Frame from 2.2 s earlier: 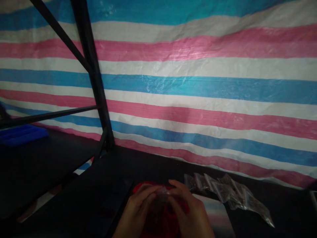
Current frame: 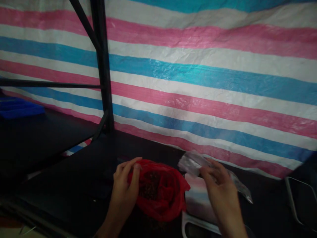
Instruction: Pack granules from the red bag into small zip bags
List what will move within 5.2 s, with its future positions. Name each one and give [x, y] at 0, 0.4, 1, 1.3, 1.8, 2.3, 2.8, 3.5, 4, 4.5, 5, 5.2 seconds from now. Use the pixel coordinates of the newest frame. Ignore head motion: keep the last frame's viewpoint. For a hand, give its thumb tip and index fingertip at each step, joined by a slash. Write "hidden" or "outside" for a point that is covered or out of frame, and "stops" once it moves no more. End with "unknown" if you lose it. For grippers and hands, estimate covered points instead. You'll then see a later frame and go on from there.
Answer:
small clear zip bag: [193, 163] [264, 224] [260, 218] [257, 214] stops
small clear zip bag: [243, 190] [243, 190] [232, 177] [242, 174] [167, 172] [158, 174] [159, 174] [157, 168] [155, 172] [155, 173] [154, 167] [156, 170]
left hand: [139, 165]/[141, 159] [133, 163]/[135, 162] [127, 165]/[130, 163] [140, 167]/[141, 167] [172, 174]/[168, 185] [164, 176]/[161, 188] [160, 168]/[159, 183] [149, 172]/[154, 170] [147, 170]/[151, 171] [148, 170]/[154, 170] [144, 171]/[149, 171] [147, 172]/[152, 173]
right hand: [204, 168]/[206, 161] [270, 212]/[267, 204] [230, 178]/[230, 182] [246, 170]/[242, 174] [170, 180]/[166, 182] [167, 173]/[162, 178] [168, 165]/[167, 163] [161, 169]/[161, 158] [164, 165]/[166, 156] [165, 163]/[168, 161] [164, 173]/[165, 160] [163, 176]/[157, 169]

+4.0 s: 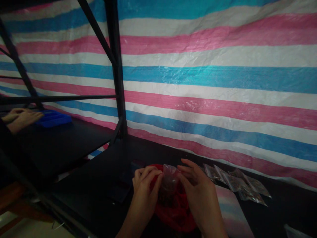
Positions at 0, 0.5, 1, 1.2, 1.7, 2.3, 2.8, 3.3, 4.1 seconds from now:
small clear zip bag: [169, 178] [170, 179] [168, 172] [171, 176] [167, 172] [169, 172] [248, 181] outside [300, 231]
left hand: [160, 175]/[165, 176] [162, 175]/[168, 175] [158, 176]/[163, 176] [161, 177]/[166, 178] [158, 174]/[162, 174] [158, 175]/[161, 169] [154, 171]/[153, 165] [153, 172]/[153, 167] [166, 173]/[164, 170]
right hand: [178, 170]/[179, 161] [179, 169]/[182, 166] [178, 178]/[178, 165] [177, 182]/[170, 174] [177, 177]/[173, 171] [179, 176]/[176, 167] [262, 186]/[261, 181] [309, 232]/[309, 232] [233, 169]/[232, 166]

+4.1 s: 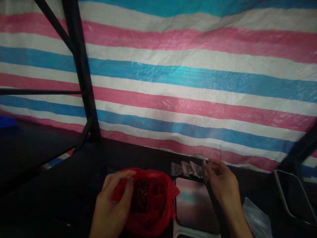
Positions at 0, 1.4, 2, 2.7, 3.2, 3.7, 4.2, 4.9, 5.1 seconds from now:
small clear zip bag: [205, 170] [149, 179] [142, 179] [200, 168] [248, 203] [245, 201] [242, 198] stops
small clear zip bag: [224, 176] [224, 176] [224, 176] [224, 176] [224, 176] [213, 170] [151, 177] [143, 182] [142, 180]
left hand: [135, 177]/[135, 174] [142, 183]/[146, 191] [134, 178]/[144, 173] [125, 177]/[130, 173] [120, 176]/[121, 173] [118, 174]/[120, 171] [156, 181]/[158, 186] [141, 178]/[141, 192] [135, 177]/[135, 192]
right hand: [203, 164]/[203, 161] [158, 170]/[165, 162] [150, 176]/[146, 166] [213, 161]/[215, 157] [256, 200]/[251, 195] [217, 166]/[216, 173] [144, 188]/[145, 192] [158, 170]/[161, 166] [152, 170]/[159, 163]

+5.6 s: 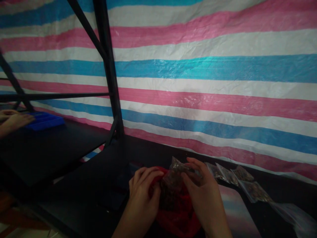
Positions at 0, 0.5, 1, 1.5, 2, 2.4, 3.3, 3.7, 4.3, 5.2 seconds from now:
small clear zip bag: [179, 173] [171, 186] [175, 183] [170, 184] [172, 179] [173, 182] [213, 173] outside [316, 226] [316, 226]
small clear zip bag: [256, 192] [256, 192] [256, 192] [256, 192] [256, 192] [256, 192] [256, 192] [256, 192] [252, 188] [182, 178]
left hand: [156, 181]/[165, 175] [163, 177]/[169, 176] [168, 179]/[172, 177] [164, 178]/[169, 176] [160, 179]/[165, 173] [164, 180]/[170, 179] [158, 172]/[157, 170] [154, 174]/[150, 170] [157, 174]/[153, 170] [187, 180]/[181, 197]
right hand: [181, 169]/[186, 160] [179, 172]/[176, 169] [183, 175]/[181, 166] [181, 175]/[176, 176] [183, 169]/[179, 172] [182, 171]/[178, 173] [216, 165]/[212, 166] outside [249, 191]/[246, 194] [184, 187]/[179, 195]

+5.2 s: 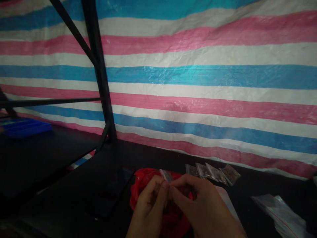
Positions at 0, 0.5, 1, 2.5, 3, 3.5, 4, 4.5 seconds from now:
small clear zip bag: [167, 178] [153, 179] [155, 174] hidden [272, 205] [273, 209] stops
small clear zip bag: [231, 174] [231, 174] [231, 174] [231, 174] [231, 174] [227, 170] [205, 159] [164, 181]
left hand: [172, 180]/[168, 198] [159, 178]/[156, 196] [141, 177]/[138, 180] [133, 175]/[127, 170] [135, 174]/[130, 171] [134, 175]/[129, 171] [159, 180]/[158, 180] [172, 185]/[171, 200]
right hand: [170, 187]/[165, 195] [170, 170]/[168, 171] [168, 170]/[174, 162] unknown

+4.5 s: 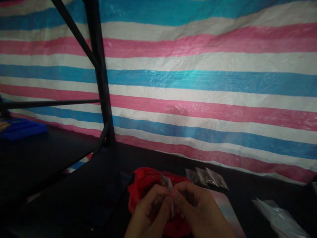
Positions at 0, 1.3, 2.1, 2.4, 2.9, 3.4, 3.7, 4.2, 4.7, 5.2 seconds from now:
small clear zip bag: [168, 190] [169, 185] [171, 189] [264, 183] [272, 214] stops
small clear zip bag: [214, 177] [214, 177] [214, 177] [214, 177] [214, 177] [212, 176] [200, 170] [161, 184] [160, 185] [164, 188]
left hand: [175, 193]/[174, 208] [154, 187]/[157, 181] [158, 188]/[159, 181] [148, 185]/[145, 180] [147, 184]/[143, 181] [149, 189]/[147, 184] [161, 186]/[163, 185] [165, 184]/[166, 195] [165, 184]/[164, 199] [164, 185]/[165, 199]
right hand: [167, 189]/[171, 203] [175, 182]/[173, 173] [180, 178]/[174, 172] [283, 185]/[281, 183] [269, 205]/[261, 204] [216, 177]/[212, 180] [205, 166]/[200, 172] [168, 191]/[164, 195] [167, 190]/[164, 181] [181, 180]/[182, 171]

